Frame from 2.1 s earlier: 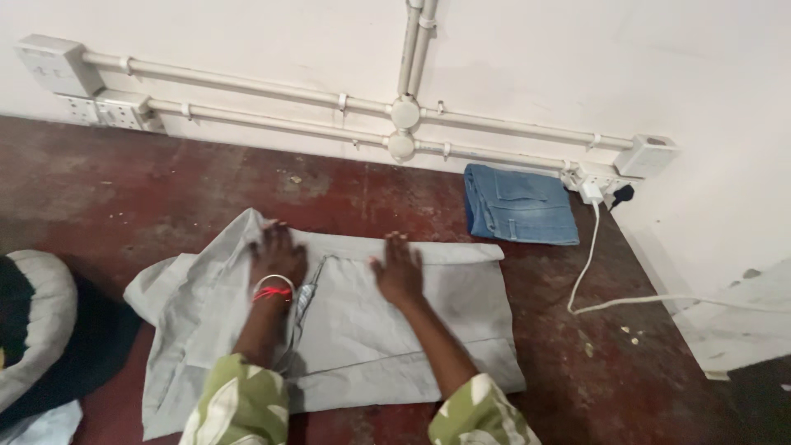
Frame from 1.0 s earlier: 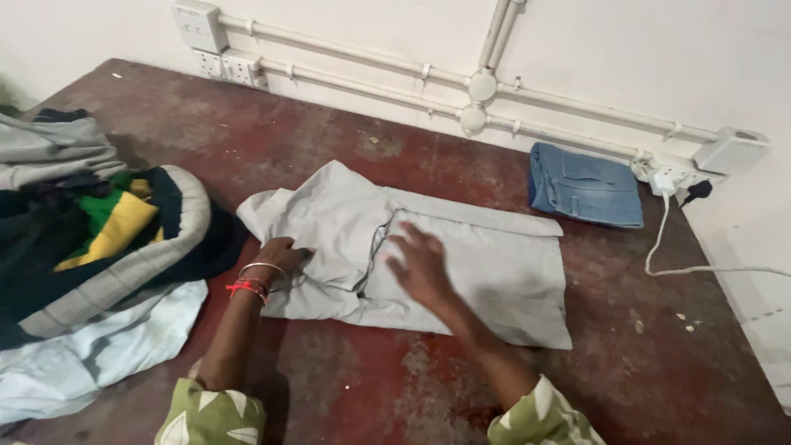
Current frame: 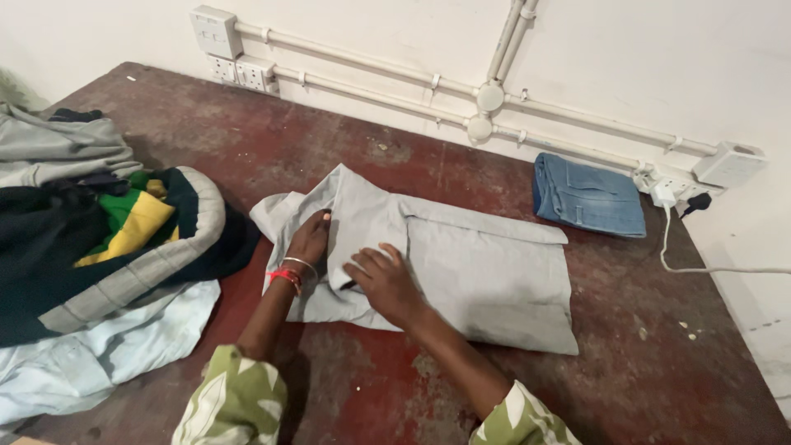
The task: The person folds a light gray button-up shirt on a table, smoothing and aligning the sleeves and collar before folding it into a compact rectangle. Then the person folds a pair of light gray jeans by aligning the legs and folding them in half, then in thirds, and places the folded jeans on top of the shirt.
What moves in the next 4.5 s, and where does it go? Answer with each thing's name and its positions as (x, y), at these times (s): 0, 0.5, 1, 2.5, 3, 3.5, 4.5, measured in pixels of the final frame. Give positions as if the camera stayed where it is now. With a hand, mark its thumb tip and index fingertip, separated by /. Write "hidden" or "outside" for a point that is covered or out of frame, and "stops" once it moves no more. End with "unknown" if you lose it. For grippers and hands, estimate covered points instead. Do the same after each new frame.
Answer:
left hand: (324, 218)/(326, 214) (314, 179)/(332, 182) (335, 170)/(330, 172) (375, 278)/(363, 246) (350, 260)/(324, 231) (295, 223)/(260, 214) (297, 190)/(290, 183)
right hand: (366, 278)/(346, 266) (363, 295)/(355, 286) (357, 300)/(356, 290) (374, 303)/(384, 266) (433, 288)/(448, 258) (459, 294)/(475, 266) (459, 294)/(476, 267)

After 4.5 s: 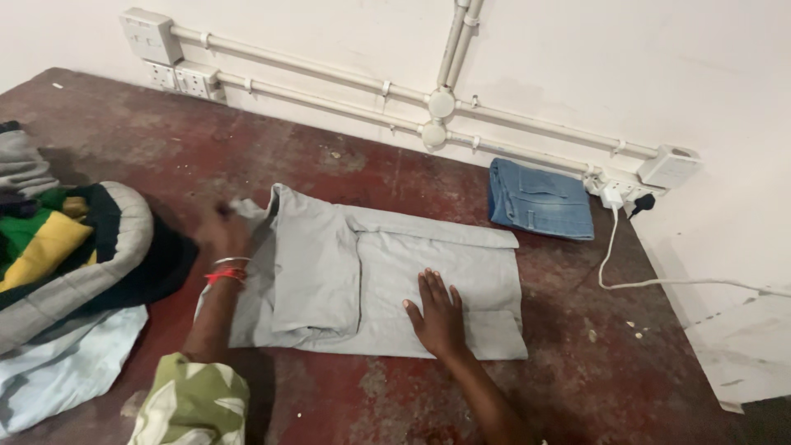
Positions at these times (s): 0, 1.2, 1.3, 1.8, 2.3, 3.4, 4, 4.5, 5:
light gray button-up shirt: (365, 279) (358, 287) (358, 288) (356, 290) (342, 285) (370, 292) (331, 284) stops
left hand: (231, 208)/(223, 202) (196, 206)/(196, 202) (206, 203)/(199, 200) (342, 265)/(323, 235) (451, 347)/(438, 302) (516, 363)/(512, 351) (392, 345)/(393, 338) (356, 364)/(332, 334) (381, 324)/(381, 298)
right hand: (407, 303)/(423, 275) (407, 306)/(423, 277) (407, 306)/(422, 277) (407, 308)/(422, 279) (467, 260)/(475, 244) (511, 227)/(516, 226) (419, 181)/(418, 184) (382, 218)/(387, 218) (402, 257)/(408, 252)

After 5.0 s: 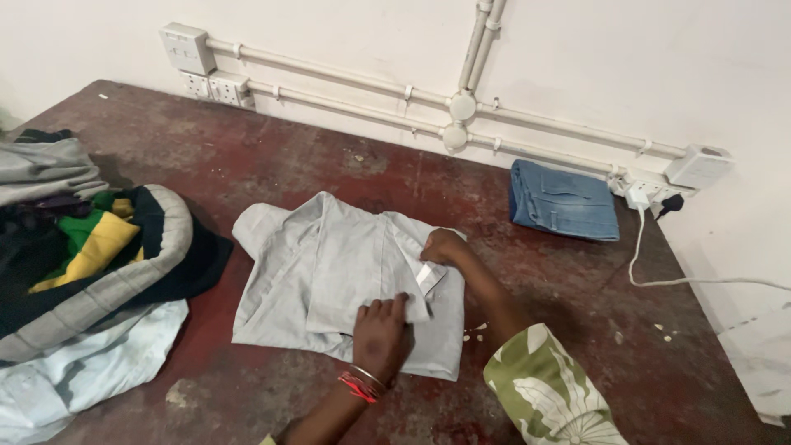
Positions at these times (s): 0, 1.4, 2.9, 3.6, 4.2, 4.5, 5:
light gray button-up shirt: (351, 284) (454, 281) (441, 285) (435, 278) (437, 274) (430, 272) (427, 276)
left hand: (404, 322)/(404, 297) (469, 414)/(471, 376) (383, 218)/(378, 225) (380, 215)/(376, 214) (411, 220)/(398, 193) (439, 254)/(434, 227) (407, 254)/(393, 228)
right hand: (423, 260)/(429, 255) (558, 289)/(562, 269) (534, 262)/(534, 253) (506, 248)/(509, 243) (499, 254)/(512, 234) (440, 254)/(454, 230) (466, 272)/(490, 252)

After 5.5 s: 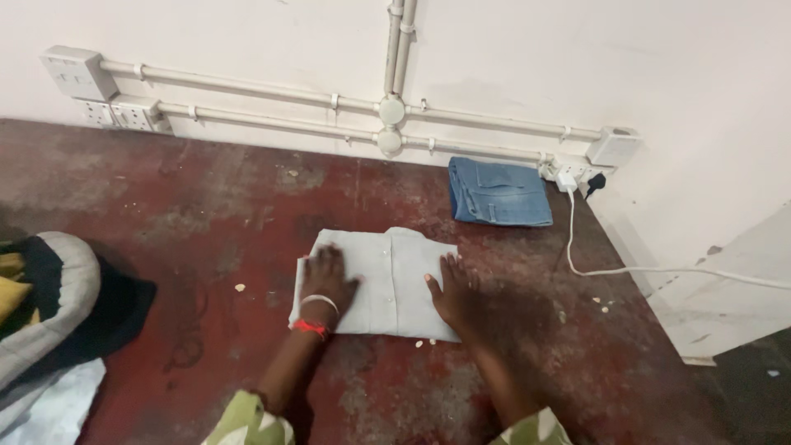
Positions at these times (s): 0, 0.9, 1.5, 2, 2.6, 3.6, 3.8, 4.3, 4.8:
light gray button-up shirt: (381, 284) (452, 249) (401, 274) (404, 334) (411, 337) (407, 332) (408, 336) (405, 330) (410, 336)
left hand: (363, 281)/(341, 250) (422, 206)/(430, 222) (330, 279)/(322, 268) (335, 318)/(329, 299) (380, 271)/(366, 274) (361, 265)/(351, 263) (359, 264)/(352, 261) (356, 260)/(364, 265) (376, 264)/(370, 261)
right hand: (427, 279)/(443, 257) (401, 325)/(445, 272) (440, 329)/(437, 305) (459, 351)/(442, 331) (391, 280)/(407, 281) (404, 257)/(407, 252) (410, 258)/(413, 259) (423, 259)/(417, 261) (409, 257)/(409, 263)

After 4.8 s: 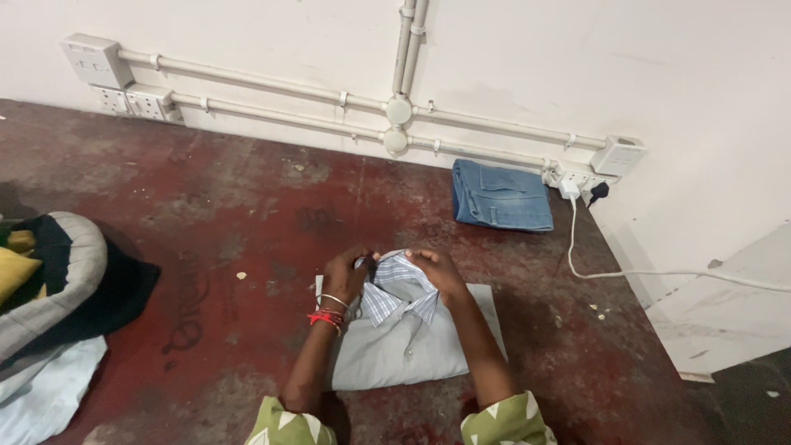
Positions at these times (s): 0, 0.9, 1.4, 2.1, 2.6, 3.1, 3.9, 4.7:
left hand: (374, 259)/(368, 256) (369, 253)/(370, 256) (362, 259)/(362, 245) (368, 276)/(365, 255) (370, 261)/(363, 244) (357, 264)/(359, 258) (351, 260)/(365, 254) (369, 260)/(353, 274)
right hand: (407, 254)/(407, 260) (425, 251)/(418, 254) (429, 260)/(420, 252) (411, 271)/(420, 256) (431, 253)/(429, 243) (441, 265)/(426, 256) (431, 263)/(420, 253) (421, 263)/(419, 271)

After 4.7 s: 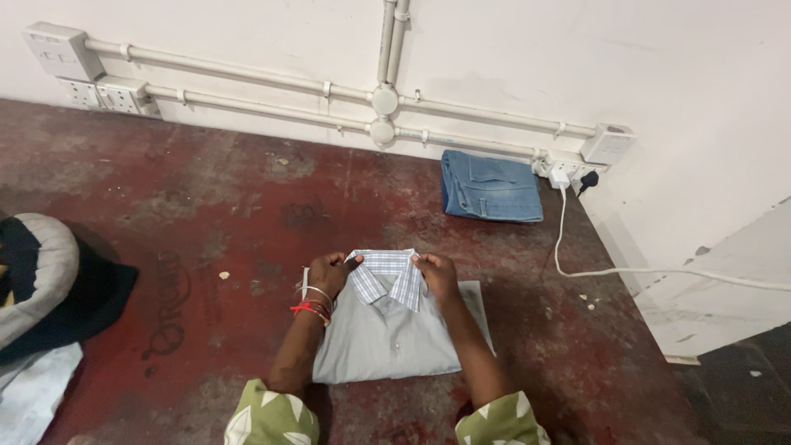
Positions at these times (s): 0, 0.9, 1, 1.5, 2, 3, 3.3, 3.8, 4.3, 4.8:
light gray button-up shirt: (393, 321) (395, 319) (395, 317) (392, 304) (390, 313) (402, 320) (398, 317) (398, 318) (392, 302) (394, 307)
left hand: (361, 257)/(345, 271) (322, 281)/(317, 286) (325, 273)/(321, 276) (329, 248)/(325, 242) (332, 269)/(328, 259) (344, 276)/(331, 277) (327, 266)/(315, 276) (321, 270)/(308, 284) (323, 252)/(316, 245) (315, 256)/(308, 259)
right hand: (414, 258)/(412, 266) (461, 287)/(465, 280) (464, 284)/(469, 280) (475, 285)/(480, 286) (469, 292)/(478, 287) (488, 287)/(497, 286) (482, 287)/(492, 283) (479, 296)/(494, 284) stops

